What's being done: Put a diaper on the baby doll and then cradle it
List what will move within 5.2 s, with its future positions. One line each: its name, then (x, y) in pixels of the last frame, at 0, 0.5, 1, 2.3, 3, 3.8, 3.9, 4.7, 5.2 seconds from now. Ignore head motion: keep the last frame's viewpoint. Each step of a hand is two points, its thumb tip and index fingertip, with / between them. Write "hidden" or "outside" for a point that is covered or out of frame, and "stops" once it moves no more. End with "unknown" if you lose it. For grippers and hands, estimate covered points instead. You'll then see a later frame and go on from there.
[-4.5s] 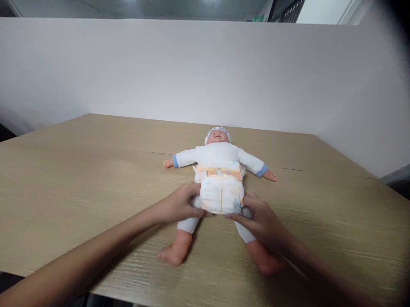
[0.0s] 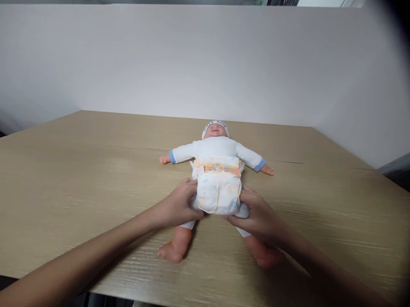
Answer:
left hand: (202, 210)/(212, 201) (203, 211)/(212, 200) (201, 211)/(212, 200) (215, 211)/(219, 193) (215, 204)/(219, 193) (208, 188)/(209, 201) stops
right hand: (229, 215)/(235, 213) (225, 213)/(225, 204) (224, 216)/(225, 203) (225, 208)/(228, 205) (228, 205)/(235, 210) (235, 197)/(239, 212) (235, 196)/(239, 212) (237, 195)/(243, 211) (238, 193)/(234, 209)

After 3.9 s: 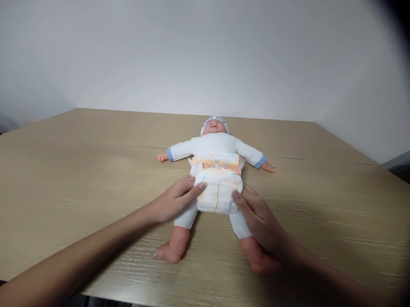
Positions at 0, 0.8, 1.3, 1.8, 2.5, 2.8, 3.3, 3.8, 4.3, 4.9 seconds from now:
right hand: (235, 194)/(238, 211) (236, 193)/(243, 210) (238, 191)/(233, 208) (241, 189)/(230, 200) (232, 198)/(237, 213) (228, 202)/(232, 210) (228, 202)/(234, 211) (228, 203)/(232, 210) (228, 203)/(234, 211) (228, 203)/(236, 211)

